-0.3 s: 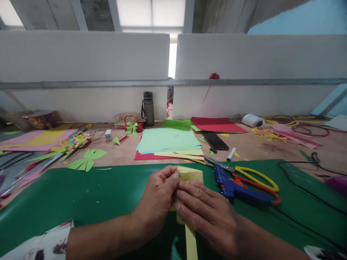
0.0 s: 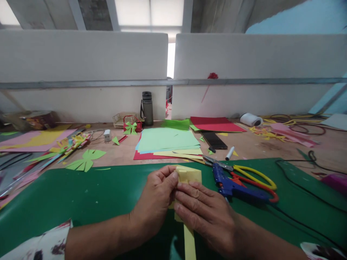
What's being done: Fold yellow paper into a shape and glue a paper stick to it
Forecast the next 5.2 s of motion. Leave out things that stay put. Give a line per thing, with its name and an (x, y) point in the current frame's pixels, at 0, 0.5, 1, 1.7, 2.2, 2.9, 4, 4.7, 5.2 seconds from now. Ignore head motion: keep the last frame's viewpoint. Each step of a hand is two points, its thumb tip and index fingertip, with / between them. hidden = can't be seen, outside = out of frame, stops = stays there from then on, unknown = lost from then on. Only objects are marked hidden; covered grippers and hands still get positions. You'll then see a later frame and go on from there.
folded yellow paper: (187, 186) (187, 186) (187, 185) (186, 184) (182, 183) (182, 195) (173, 158) (172, 156) (172, 154)
yellow paper strip: (189, 235) (189, 235) (187, 234) (186, 234) (173, 224) (168, 233) (191, 190) (188, 184) (185, 178)
left hand: (186, 171)/(184, 176) (186, 173)/(186, 175) (187, 172)/(185, 177) (187, 172)/(183, 177) (184, 163)/(181, 157) (187, 173)/(180, 173) (163, 145)/(169, 144) (160, 144)/(167, 141) (161, 144)/(168, 140)
right hand: (193, 221)/(175, 209) (191, 221)/(175, 211) (190, 222)/(175, 213) (187, 218)/(173, 210) (201, 177)/(194, 172) (191, 172)/(194, 178) (182, 180)/(189, 198) (178, 181)/(178, 180) (181, 180)/(183, 182)

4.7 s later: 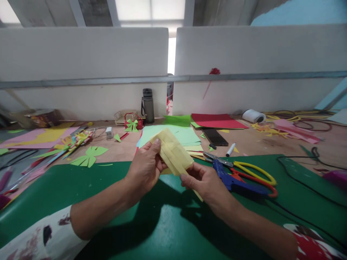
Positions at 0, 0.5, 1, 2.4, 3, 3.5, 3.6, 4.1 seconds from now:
left hand: (160, 140)/(167, 137) (161, 140)/(168, 136) (161, 140)/(167, 136) (166, 139)/(168, 144) (166, 140)/(164, 146) (165, 143)/(165, 147) (165, 143)/(168, 147) (183, 172)/(174, 189)
right hand: (177, 175)/(178, 175) (180, 174)/(183, 176) (182, 172)/(181, 171) (181, 175)/(186, 185) (181, 175)/(185, 187) (181, 177)/(183, 182) (181, 176)/(185, 183) (186, 172)/(188, 178)

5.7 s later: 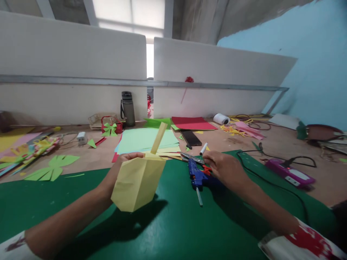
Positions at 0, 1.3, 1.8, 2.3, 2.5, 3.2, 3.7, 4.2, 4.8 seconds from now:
folded yellow paper: (138, 182) (139, 183) (134, 183) (129, 183) (127, 182) hidden hidden (128, 182) (129, 184)
yellow paper strip: (159, 139) (160, 143) (160, 142) (160, 140) (160, 139) hidden hidden (165, 145) (166, 145)
scissors with red and yellow handles: (202, 162) (210, 166) (209, 164) (208, 163) (208, 171) (188, 186) (180, 176) stops
blue hot glue gun: (198, 176) (179, 187) (177, 184) stops
right hand: (206, 160)/(204, 164) (198, 186)/(196, 182) unknown

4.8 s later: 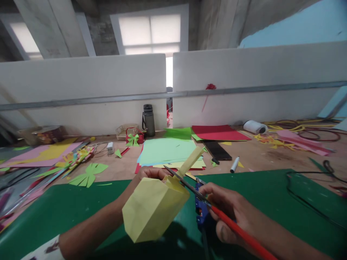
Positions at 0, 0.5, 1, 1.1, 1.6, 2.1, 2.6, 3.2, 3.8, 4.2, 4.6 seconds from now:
folded yellow paper: (153, 207) (153, 207) (153, 209) (153, 209) (166, 206) (148, 214) (143, 210) (143, 218) (143, 208) (149, 216) (145, 211)
yellow paper strip: (190, 162) (189, 161) (187, 161) (177, 196) stops
scissors with red and yellow handles: (211, 207) (211, 206) (215, 210) (218, 212) (246, 181) (243, 184) (243, 184) (243, 184) (243, 184) (240, 179) (242, 178)
blue hot glue gun: (202, 209) (202, 209) (202, 209) (202, 209) (202, 209) (206, 214) (220, 226) (195, 197) (183, 217) (187, 225) (187, 225)
left hand: (172, 186)/(170, 185) (172, 187)/(170, 185) (172, 187)/(172, 190) (173, 187)/(171, 189) (168, 183)/(176, 187) (153, 191)/(159, 192) (144, 189)/(153, 189) (146, 198)/(156, 197) (141, 187)/(153, 188) (146, 193)/(159, 194) (144, 188)/(154, 189)
right hand: (207, 237)/(197, 204) (207, 236)/(199, 207) (213, 236)/(203, 213) (213, 233)/(205, 213) (246, 182)/(239, 172) (219, 220)/(207, 199) (217, 219)/(204, 203) (209, 199)/(200, 178) (211, 227)/(185, 208) (251, 187)/(237, 177) (248, 178)/(244, 171)

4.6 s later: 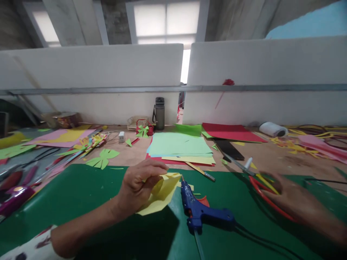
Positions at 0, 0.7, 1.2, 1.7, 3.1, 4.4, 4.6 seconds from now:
folded yellow paper: (161, 194) (162, 197) (162, 209) (162, 210) (163, 207) (159, 191) (160, 190)
scissors with red and yellow handles: (256, 178) (223, 200) (213, 206) (212, 207) (260, 188) (264, 187) (264, 187)
blue hot glue gun: (198, 209) (198, 209) (198, 209) (198, 209) (198, 209) (225, 199) (215, 213)
left hand: (160, 173)/(170, 175) (165, 180)/(172, 182) (173, 191)/(174, 195) (174, 191)/(176, 196) (162, 185)/(174, 186) (165, 176)/(169, 180) (163, 176)/(168, 177)
right hand: (263, 179)/(259, 173) (217, 213)/(215, 186) (206, 223)/(201, 192) (205, 225)/(201, 195) (266, 192)/(260, 185) (221, 205)/(214, 187) (219, 228)/(211, 201)

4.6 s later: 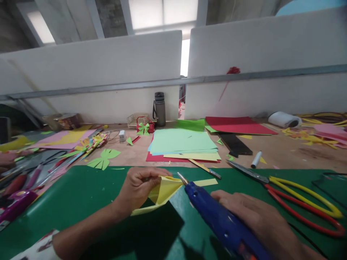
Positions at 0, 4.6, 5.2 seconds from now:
folded yellow paper: (161, 194) (163, 206) (163, 207)
blue hot glue gun: (223, 222) (221, 232) (219, 235)
left hand: (164, 178)/(169, 179) (165, 186)/(175, 190) (165, 186)/(175, 188)
right hand: (229, 236)/(218, 206) (223, 243)/(208, 198) (225, 224)/(209, 198)

